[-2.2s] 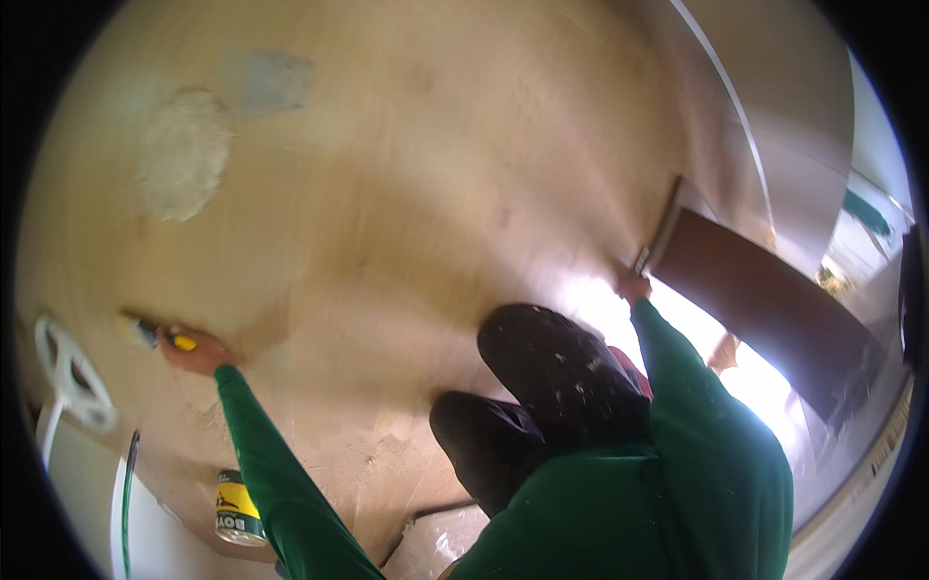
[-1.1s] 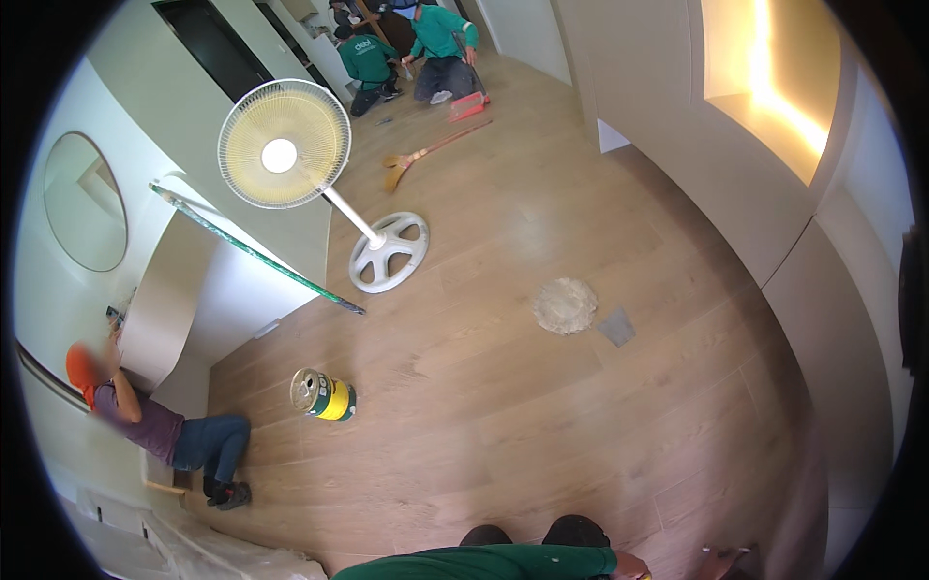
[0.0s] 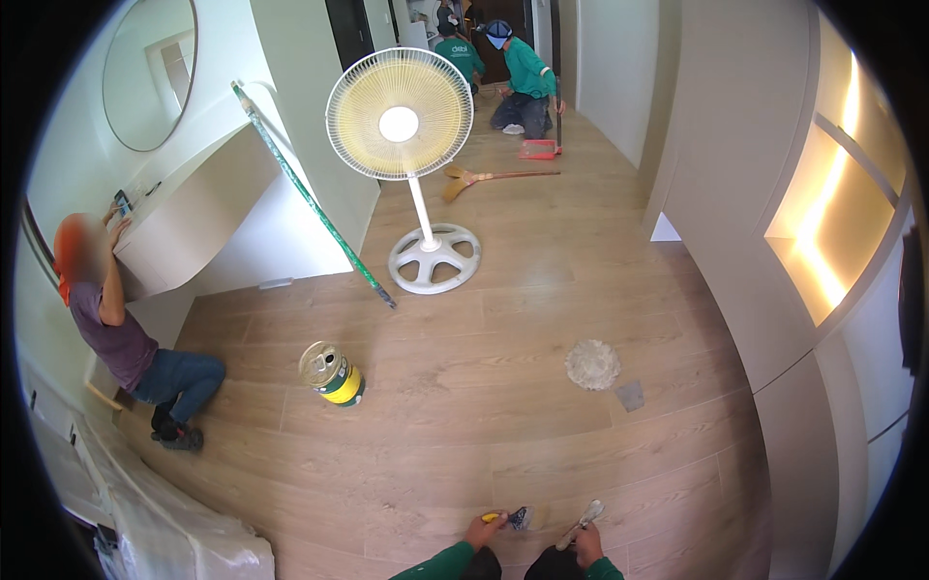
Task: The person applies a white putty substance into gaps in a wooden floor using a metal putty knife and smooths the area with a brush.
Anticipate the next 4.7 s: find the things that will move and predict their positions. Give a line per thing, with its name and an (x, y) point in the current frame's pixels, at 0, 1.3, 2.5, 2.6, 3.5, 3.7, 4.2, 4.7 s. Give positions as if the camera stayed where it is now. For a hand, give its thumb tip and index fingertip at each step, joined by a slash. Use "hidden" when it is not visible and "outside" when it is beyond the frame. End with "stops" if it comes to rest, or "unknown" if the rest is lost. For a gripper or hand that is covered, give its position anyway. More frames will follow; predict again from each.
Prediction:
paintbrush with blue and yellow handle: (514, 519) (530, 526) (532, 524) (532, 524) (533, 524) (535, 520) (527, 511) (527, 511)
metal putty knife: (582, 523) (579, 524) (571, 522) (571, 521) (575, 522) (578, 519) (557, 413) (556, 390)
left hand: (505, 513)/(510, 515) (522, 540)/(509, 529) (520, 539)/(508, 531) (521, 540)/(508, 531) (521, 538)/(511, 530) (519, 534)/(509, 523) (349, 434)/(325, 435) (489, 391)/(486, 383)
right hand: (575, 531)/(576, 522) (563, 532)/(570, 529) (557, 532)/(563, 530) (557, 532)/(563, 531) (562, 532)/(567, 526) (564, 530)/(569, 523) (552, 410)/(553, 403) (560, 394)/(565, 383)

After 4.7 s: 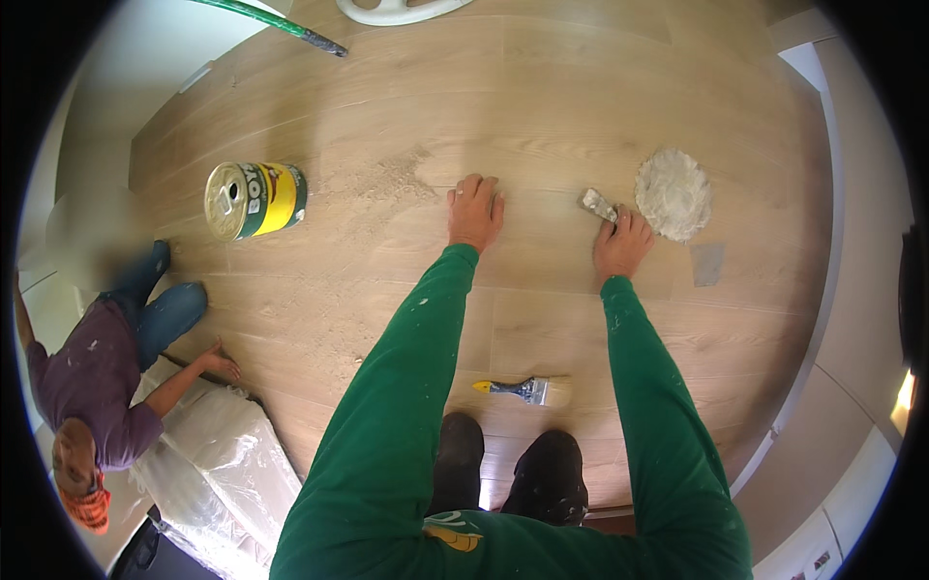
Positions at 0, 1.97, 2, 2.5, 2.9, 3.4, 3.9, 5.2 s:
metal putty knife: (605, 210) (514, 92) (512, 95) (508, 18) (514, 19) (511, 95) (434, 100) (594, 166)
right hand: (610, 220)/(621, 205) (515, 103)/(521, 94) (515, 105)/(521, 96) (512, 26)/(517, 19) (511, 41)/(515, 26) (513, 112)/(523, 105) (444, 116)/(441, 101) (606, 189)/(596, 150)

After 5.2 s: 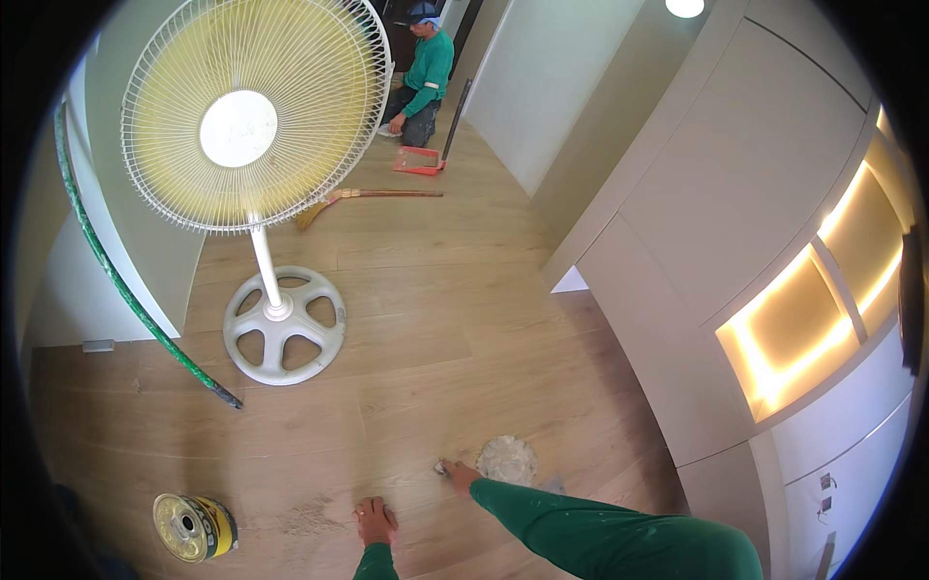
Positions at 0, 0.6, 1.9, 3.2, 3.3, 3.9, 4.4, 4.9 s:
paintbrush with blue and yellow handle: outside outside outside outside outside (483, 441) (253, 480) (365, 384)
metal putty knife: (443, 470) (408, 453) (454, 504) (585, 511) stops
left hand: (387, 509)/(380, 502) (388, 509)/(381, 501) (383, 506)/(375, 498) (510, 576)/(505, 559) outside (461, 460)/(467, 445) (250, 485)/(251, 464) (344, 392)/(342, 382)
right hand: (457, 482)/(440, 458) (416, 462)/(414, 446) (473, 515)/(466, 502) (581, 522)/(592, 515) stops

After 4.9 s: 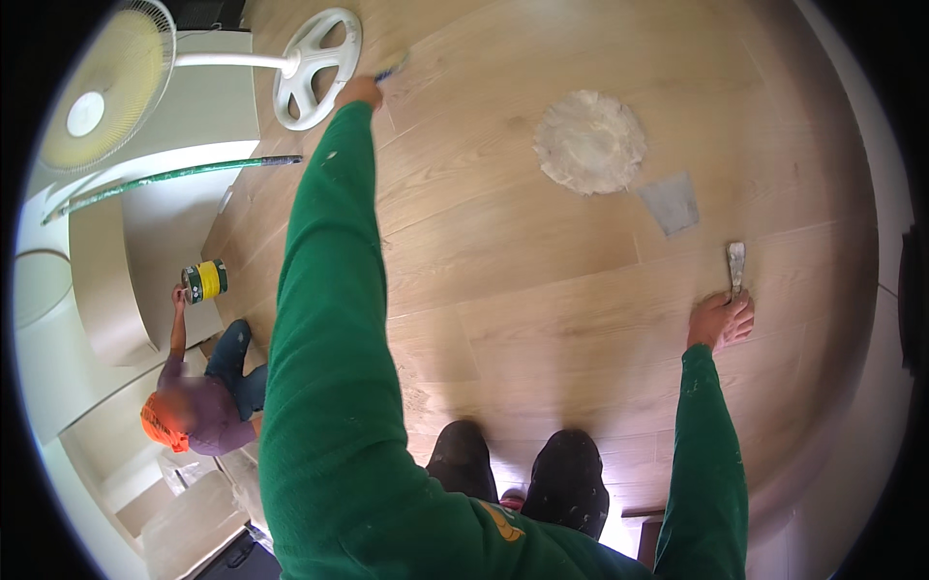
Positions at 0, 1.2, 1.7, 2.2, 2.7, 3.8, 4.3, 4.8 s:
paintbrush with blue and yellow handle: (386, 74) (352, 147) (447, 115) (511, 59) (407, 52) (355, 151) (348, 209) (379, 217)
metal putty knife: (736, 275) (742, 282) (751, 288) (744, 281) (749, 288) (746, 280) (739, 283) (737, 272)
left hand: (368, 93)/(372, 84) (339, 143)/(343, 142) (427, 116)/(434, 115) (492, 62)/(494, 67) (392, 61)/(395, 69) (341, 157)/(346, 166) (337, 216)/(338, 219) (359, 229)/(363, 229)
right hand: (727, 294)/(746, 288) (732, 302)/(750, 297) (741, 309)/(759, 305) (734, 302)/(753, 298) (738, 307)/(757, 303) (736, 299)/(755, 296) (732, 304)/(749, 298) (730, 292)/(747, 288)

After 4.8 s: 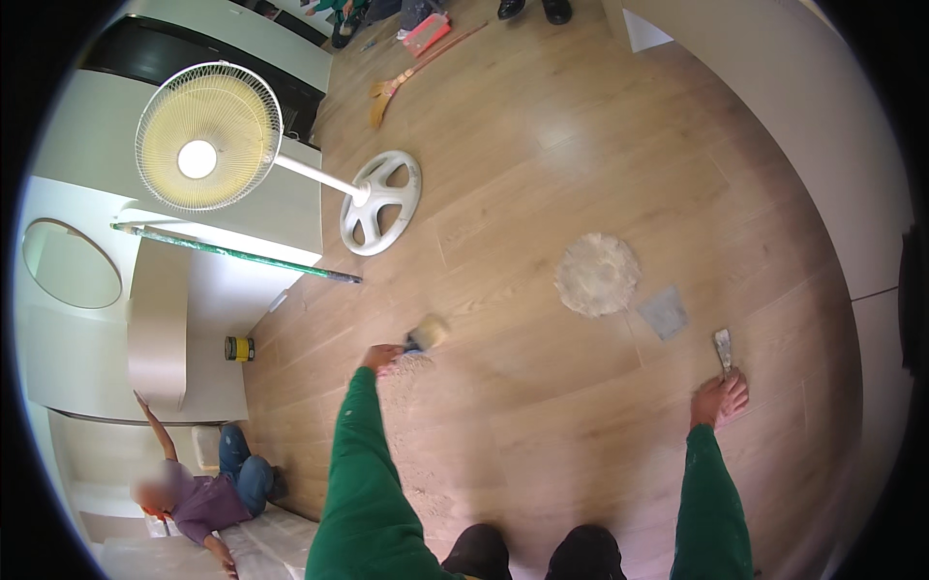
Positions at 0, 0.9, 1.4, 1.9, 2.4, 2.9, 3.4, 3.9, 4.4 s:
paintbrush with blue and yellow handle: (417, 341) (444, 341) (387, 385) (415, 422) (468, 444) (493, 530) (503, 576) (525, 544) (526, 565)
metal putty knife: (724, 357) (732, 345) (731, 344) (722, 343) (727, 341) (732, 421) (536, 569) (545, 537) hidden
left hand: (398, 349)/(401, 350) (436, 352)/(437, 350) (385, 389)/(381, 391) (403, 430)/(403, 427) (460, 463)/(463, 461) (489, 552)/(489, 537) outside outside (260, 564)/(257, 550)
right hand: (721, 376)/(736, 367) (727, 367)/(743, 358) (724, 366)/(742, 356) (716, 363)/(733, 354) (722, 366)/(737, 359) (719, 440)/(725, 433) (511, 579)/(516, 578) (522, 546)/(533, 547) (521, 573)/(534, 560)

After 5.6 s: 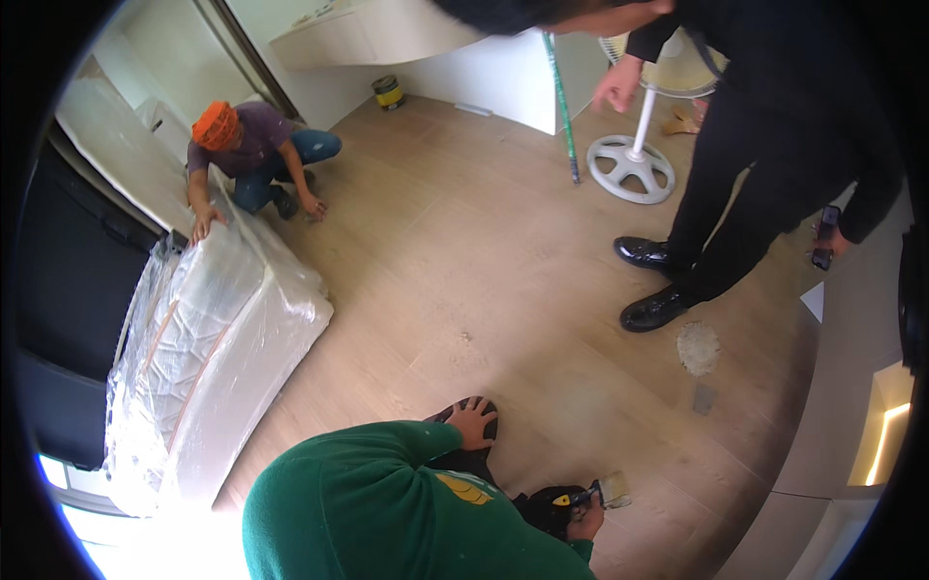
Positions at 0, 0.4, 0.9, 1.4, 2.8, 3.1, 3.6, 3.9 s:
paintbrush with blue and yellow handle: (597, 494) (591, 494) (582, 491) (558, 452) (644, 369) (643, 367) (707, 283) (705, 284)
metal putty knife: (615, 503) (614, 499) (595, 478) (576, 457) (748, 404) stops
left hand: (492, 442)/(495, 413) (492, 442)/(494, 416) (495, 436)/(500, 407) (506, 445)/(506, 422) (634, 380)/(641, 363) (633, 378)/(639, 362) (701, 297)/(702, 285) (702, 295)/(702, 284)
right hand: (597, 493)/(593, 495) (594, 491)/(592, 495) (591, 487)/(589, 493) (557, 450)/(554, 457) (748, 410)/(757, 411) stops

